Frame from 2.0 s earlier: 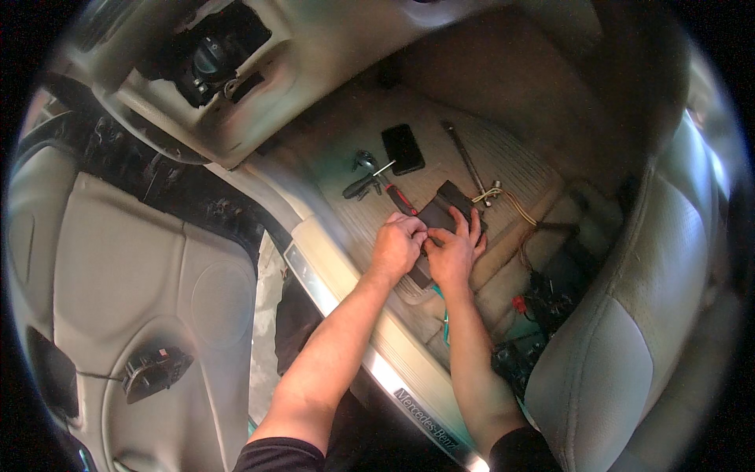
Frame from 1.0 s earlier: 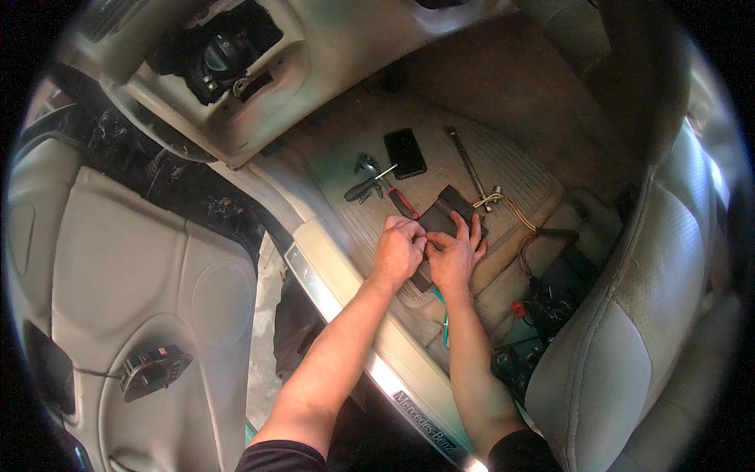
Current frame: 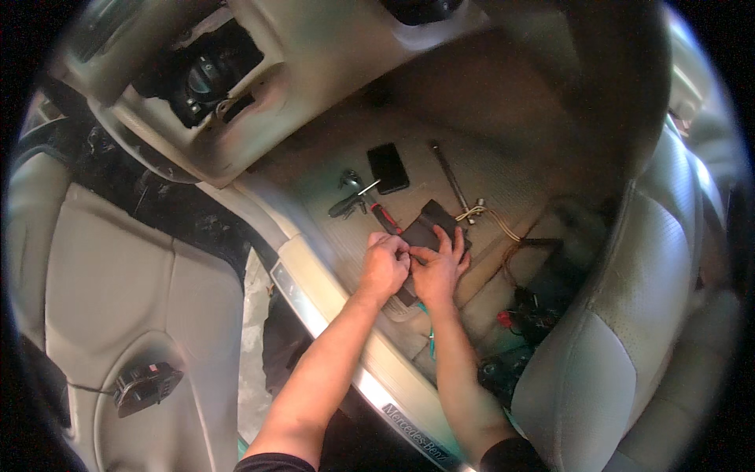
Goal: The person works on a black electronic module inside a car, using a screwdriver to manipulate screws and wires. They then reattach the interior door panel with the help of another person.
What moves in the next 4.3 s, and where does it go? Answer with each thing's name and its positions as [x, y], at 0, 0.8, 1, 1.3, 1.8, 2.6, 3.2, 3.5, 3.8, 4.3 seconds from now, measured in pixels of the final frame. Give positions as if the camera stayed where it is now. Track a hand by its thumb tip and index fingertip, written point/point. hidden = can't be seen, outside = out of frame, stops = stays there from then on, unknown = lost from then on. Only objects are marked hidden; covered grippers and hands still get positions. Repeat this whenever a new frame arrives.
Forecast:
dark-handled screwdriver: [350, 201] [350, 201] [350, 201] [357, 197] [362, 215] [409, 249] [408, 255] [403, 249] [418, 253] hidden
left hand: [407, 254]/[405, 249] [403, 256]/[403, 249] [396, 237]/[393, 228] [348, 209]/[343, 195] [356, 223]/[352, 213] [394, 235]/[387, 227] [399, 246]/[399, 234] [383, 243]/[381, 242] [418, 231]/[410, 226] [408, 246]/[407, 237]

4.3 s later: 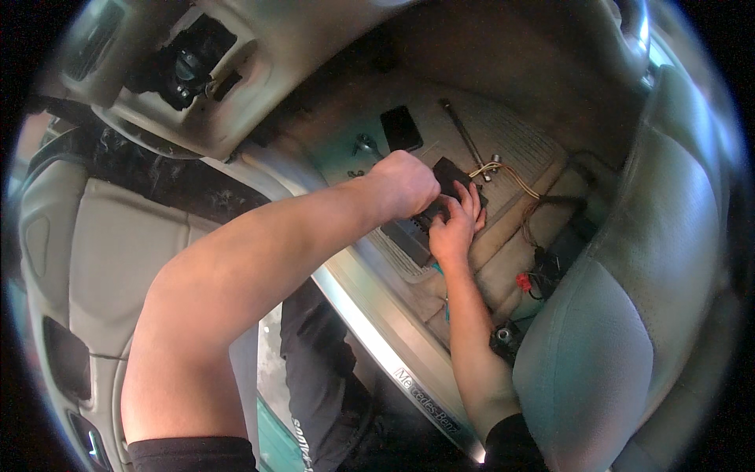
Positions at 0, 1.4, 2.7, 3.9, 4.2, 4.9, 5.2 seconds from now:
dark-handled screwdriver: hidden [404, 201] [420, 215] [413, 213] [415, 214] [402, 202] [406, 207]
left hand: [414, 205]/[414, 196] [401, 196]/[394, 202] [397, 205]/[400, 205] [407, 198]/[396, 197] [408, 195]/[402, 194] stops
right hand: [440, 217]/[436, 202] [446, 213]/[460, 189] [452, 214]/[468, 191] stops

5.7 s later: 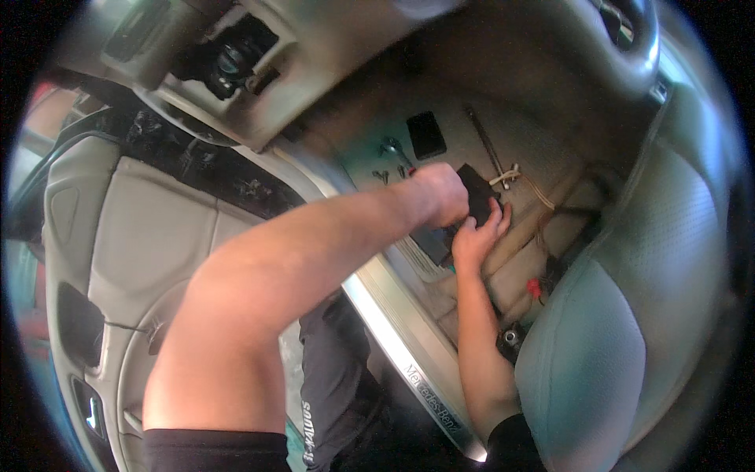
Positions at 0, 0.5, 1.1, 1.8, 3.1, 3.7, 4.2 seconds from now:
black electronic module: [460, 216] [457, 210] [464, 207] [462, 220] [433, 187] [449, 180] [501, 215]
left hand: [442, 215]/[437, 214] [424, 223]/[423, 221] [408, 215]/[404, 185] [431, 236]/[442, 208] [399, 161]/[399, 170] [426, 153]/[426, 158] [490, 194]/[484, 188]
right hand: [474, 224]/[492, 203] [468, 220]/[490, 198] [401, 221]/[407, 213] [329, 282]/[342, 274] [468, 301]/[500, 287] [516, 255]/[545, 240] [505, 245]/[532, 209]

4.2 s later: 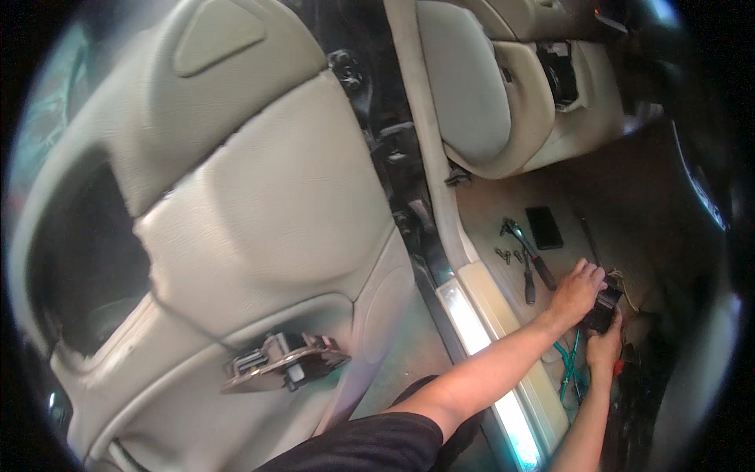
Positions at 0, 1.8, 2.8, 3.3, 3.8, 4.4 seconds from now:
left hand: [602, 286]/[597, 280] [483, 314]/[473, 279] outside outside outside outside
right hand: [593, 335]/[620, 306] [515, 379]/[541, 323] [514, 372]/[512, 335] [514, 352]/[510, 308] stops

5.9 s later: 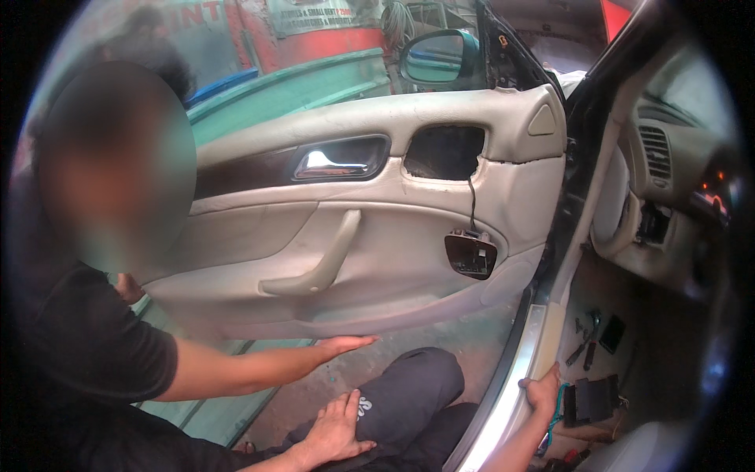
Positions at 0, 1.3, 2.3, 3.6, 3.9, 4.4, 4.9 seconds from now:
black electronic module: [590, 400] [590, 400] [590, 400] [609, 385] [610, 395] [608, 396] [619, 395]
left hand: [374, 442]/[354, 392] [379, 447]/[362, 391] [388, 445]/[386, 395] [528, 381]/[545, 365] [573, 457]/[593, 452] [575, 441]/[576, 440] [580, 459]/[595, 452]
right hand: [524, 385]/[560, 363] [522, 383]/[558, 365] [524, 365]/[555, 356] [568, 390]/[590, 387] [568, 395]/[592, 400] [559, 398]/[564, 404] [581, 397]/[587, 398]

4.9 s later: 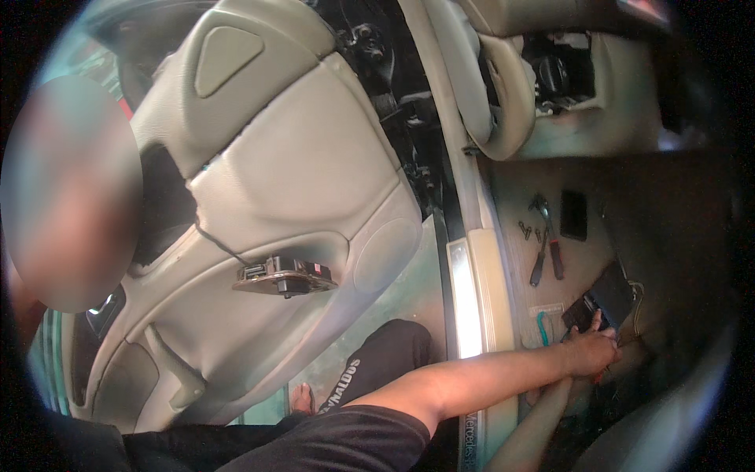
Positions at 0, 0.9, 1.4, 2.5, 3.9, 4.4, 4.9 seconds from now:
black electronic module: [604, 302] [612, 310] [602, 309] [605, 320] [568, 328] stops
beige interior door panel: [224, 277] [224, 277] [224, 277] [224, 277] [297, 219] [274, 230] [265, 233]
left hand: [594, 375]/[609, 358] [597, 368]/[611, 343] [598, 360]/[604, 344] [499, 368]/[512, 340] [321, 358]/[282, 340] [290, 365]/[249, 342] [287, 366]/[248, 342]
right hand: [553, 319]/[563, 311] [603, 308]/[597, 300] [599, 331]/[593, 320] [598, 341]/[595, 329] [467, 199]/[454, 194] stops

